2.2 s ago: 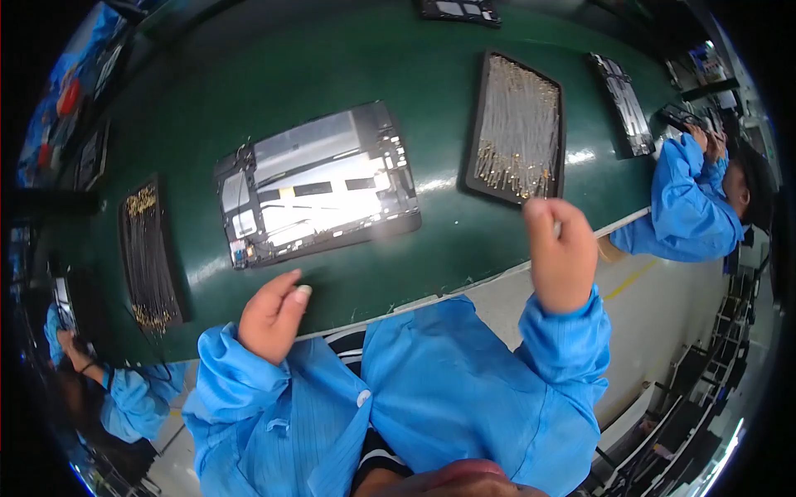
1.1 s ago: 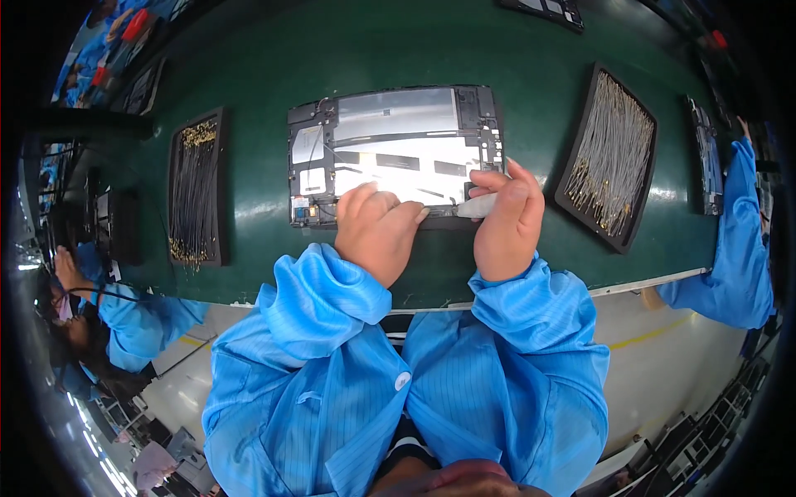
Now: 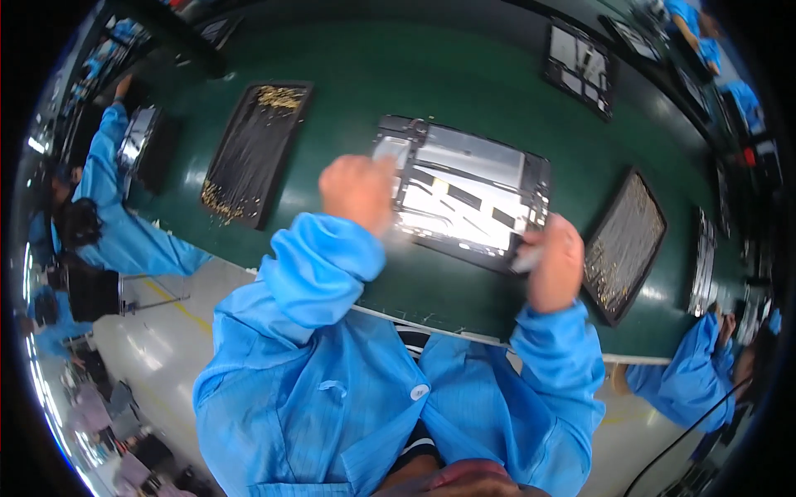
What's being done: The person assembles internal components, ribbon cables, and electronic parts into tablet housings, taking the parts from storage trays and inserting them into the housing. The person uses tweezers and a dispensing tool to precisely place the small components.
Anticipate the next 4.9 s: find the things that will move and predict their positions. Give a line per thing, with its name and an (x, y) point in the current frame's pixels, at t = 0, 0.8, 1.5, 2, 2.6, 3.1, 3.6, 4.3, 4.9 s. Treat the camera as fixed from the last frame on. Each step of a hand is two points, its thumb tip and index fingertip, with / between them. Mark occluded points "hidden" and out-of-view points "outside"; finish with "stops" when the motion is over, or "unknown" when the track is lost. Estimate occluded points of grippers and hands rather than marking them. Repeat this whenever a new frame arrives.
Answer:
open tablet housing: (463, 193) (366, 85) (250, 10) stops
open tablet housing: (578, 68) (578, 68) (549, 50) (530, 41) (461, 136) (447, 194) (443, 214) stops
white pointed pressing tool: (526, 260) (522, 197) (558, 97) (535, 89) (451, 268) (447, 345) (450, 325) (448, 324) (450, 275)
left hand: (389, 180)/(390, 165) (354, 171)/(339, 157) (364, 173)/(351, 167) (364, 168)/(353, 167) (395, 185)/(420, 179) (364, 186)/(388, 192) (262, 143)/(255, 147) (270, 151)/(265, 154) (319, 245)/(313, 232)
right hand: (552, 224)/(544, 216) (515, 119)/(493, 133) (566, 78)/(564, 80) (543, 58)/(530, 63) (466, 197)/(444, 219) (408, 314)/(409, 331) (411, 294)/(408, 300) (412, 288)/(408, 287) (427, 214)/(409, 217)

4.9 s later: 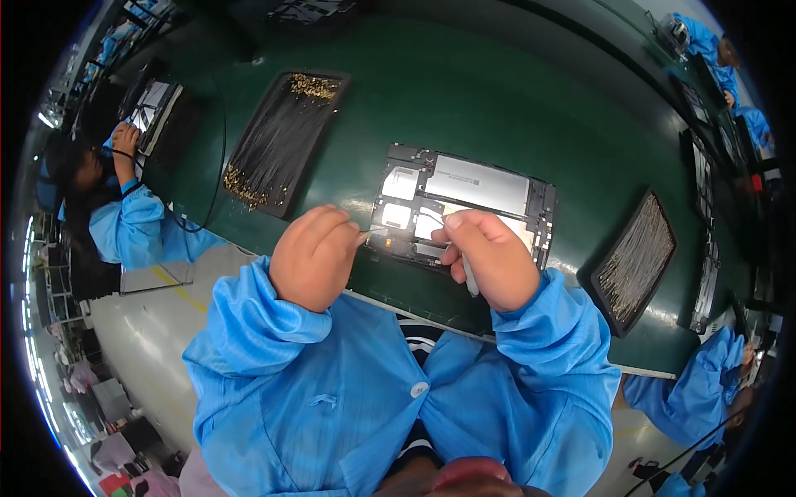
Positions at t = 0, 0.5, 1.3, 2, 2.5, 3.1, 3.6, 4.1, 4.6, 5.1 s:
white pointed pressing tool: (470, 273) (462, 316) (466, 266) (452, 259) (449, 259) (445, 260) (459, 247) (446, 245) (444, 244) hidden
thin black gold-tipped cable: (373, 232) (430, 277) (419, 261) (421, 260) (421, 262) (381, 268) (352, 272) (343, 245) (393, 275) (412, 264)
left hand: (353, 238)/(352, 225) (416, 284)/(424, 269) (404, 267)/(410, 256) (406, 268)/(409, 257) (406, 268)/(411, 258) (416, 269)/(420, 259) (410, 273)/(407, 269) (369, 235)/(376, 250) (391, 277)/(397, 280) (410, 266)/(407, 280)
right hand: (457, 218)/(437, 219) (444, 273)/(428, 284) (497, 248)/(484, 232) (475, 246)/(472, 230) (473, 245)/(467, 232) (451, 248)/(450, 239) (474, 217)/(465, 215) (468, 216)/(460, 206) (465, 216)/(456, 207) (433, 211)/(429, 205)

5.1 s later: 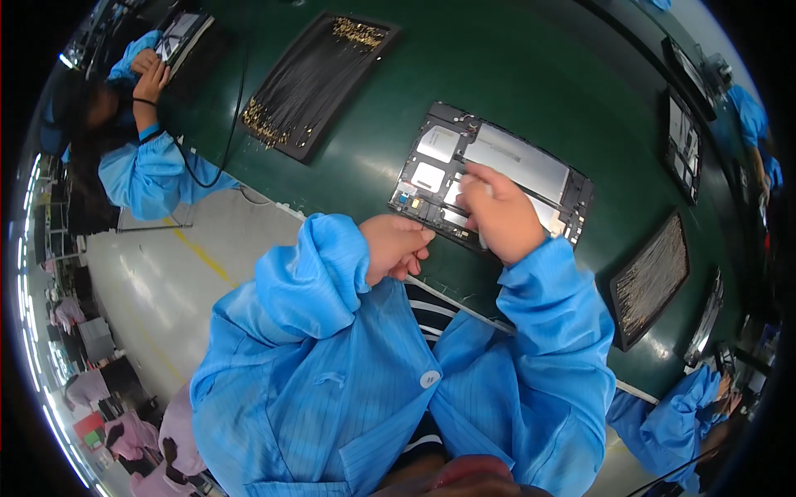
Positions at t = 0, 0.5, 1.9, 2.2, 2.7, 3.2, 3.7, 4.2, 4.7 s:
white pointed pressing tool: hidden hidden hidden hidden hidden (512, 323) (524, 318) (551, 275) (546, 269)
thin black gold-tipped cable: (438, 234) (437, 231) hidden hidden hidden (453, 184) stops
thin gray gold-tipped cable: hidden hidden hidden hidden hidden (461, 247) (449, 211) (460, 219) (454, 210)
left hand: (431, 236)/(425, 250) (426, 225)/(432, 241) (397, 182)/(419, 205) (426, 195)/(435, 212) (501, 297)/(519, 275) (470, 274)/(485, 260) (487, 281)/(501, 271) (486, 268)/(498, 254) (485, 265)/(499, 254)
right hand: (470, 181)/(463, 175) (569, 205)/(567, 203) (651, 315)/(645, 313) (655, 327)/(650, 326) (568, 292)/(562, 294) (507, 295)/(495, 298) (529, 282)/(517, 282) (580, 289)/(582, 259) (572, 282)/(572, 255)

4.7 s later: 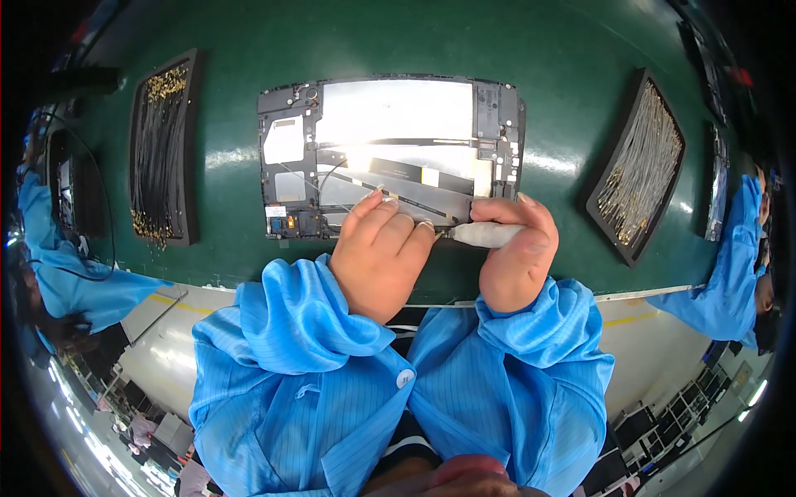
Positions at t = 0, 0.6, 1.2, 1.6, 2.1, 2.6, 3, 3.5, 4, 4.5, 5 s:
open tablet housing: (391, 159) (391, 159) (397, 164) (393, 133) (283, 25) (166, 12) stops
open tablet housing: outside outside outside outside outside outside outside outside (400, 131) stops
white pointed pressing tool: (485, 235) (470, 239) (538, 261) hidden hidden hidden hidden hidden hidden hidden hidden
left hand: (417, 245)/(426, 227) (417, 249)/(424, 226) (265, 185)/(254, 174) (160, 147)/(182, 128) (176, 75)/(211, 55) outside outside (229, 5)/outside (178, 122)/(167, 121) (170, 132)/(168, 139) (169, 140)/(172, 145)
right hand: (528, 243)/(519, 198) (472, 246)/(474, 217) (542, 198)/(531, 193) (518, 160)/(477, 159) (293, 111)/(293, 123) (394, 214)/(393, 201) (395, 213)/(392, 202) (385, 206)/(388, 188) (344, 311)/(336, 283) (347, 287)/(340, 278) (345, 275)/(338, 263)

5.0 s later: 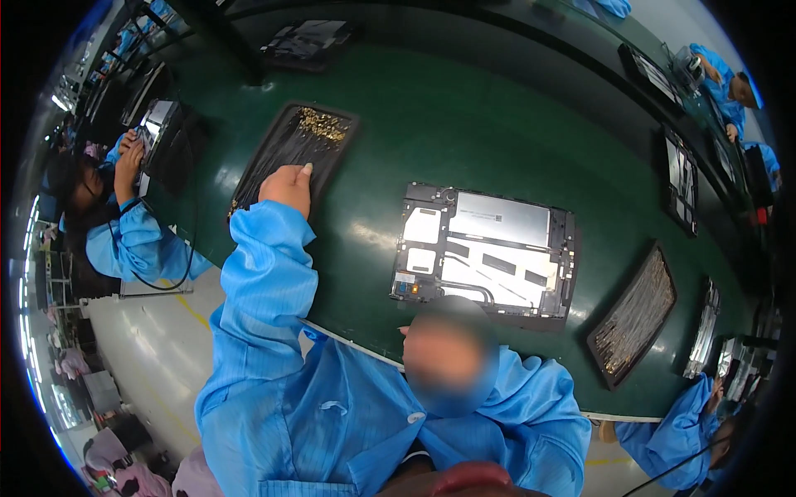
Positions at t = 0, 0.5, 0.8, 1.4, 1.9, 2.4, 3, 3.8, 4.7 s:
white pointed pressing tool: hidden (439, 352) (436, 343) (437, 343) (459, 353) (484, 364) (486, 300) (476, 289) (473, 277)
thin black gold-tipped cable: hidden hidden hidden hidden (413, 320) (448, 319) (359, 300) (359, 295) (429, 312)
left hand: (303, 167)/(299, 171) (313, 181)/(308, 188) (329, 184)/(327, 179) (326, 197)/(327, 186) (390, 330)/(398, 317) (431, 322)/(440, 312) (428, 306)/(437, 296) (432, 314)/(425, 301) (421, 321)/(422, 331)
right hand: (410, 342)/(399, 332) (416, 314)/(409, 308) (416, 305)/(410, 299) (419, 306)/(410, 298) (445, 337)/(444, 338) (486, 324)/(469, 328) (518, 289)/(514, 262) (485, 268)/(485, 253) (512, 247)/(492, 237)

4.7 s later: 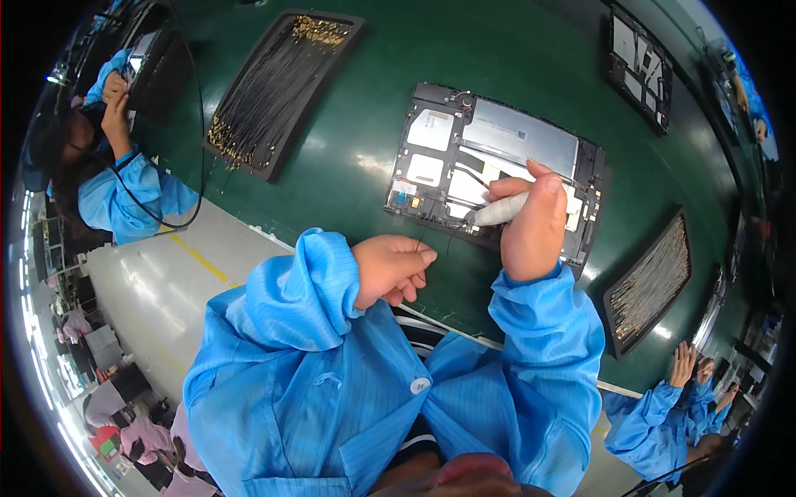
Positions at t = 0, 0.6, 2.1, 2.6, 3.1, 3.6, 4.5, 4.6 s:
open tablet housing: (495, 176) (495, 176) (511, 189) (488, 180) (524, 175) stops
white pointed pressing tool: (499, 211) hidden (587, 298) hidden hidden hidden (548, 304) (559, 285)
thin black gold-tipped cable: (440, 248) (449, 250) hidden (424, 173) (467, 129) (468, 126) (472, 121) (472, 121)
left hand: (432, 258)/(431, 269) (448, 247)/(441, 265) (404, 215)/(402, 237) (389, 171)/(386, 158) (450, 123)/(444, 112) (447, 127)/(429, 108) (492, 253)/(506, 247) (498, 241)/(512, 236)
right hand: (548, 182)/(522, 169) (457, 186)/(460, 169) (618, 217)/(611, 215) (594, 270)/(595, 266) (612, 336)/(621, 341) (628, 344)/(619, 348) (590, 270)/(575, 257) (605, 268)/(593, 248)

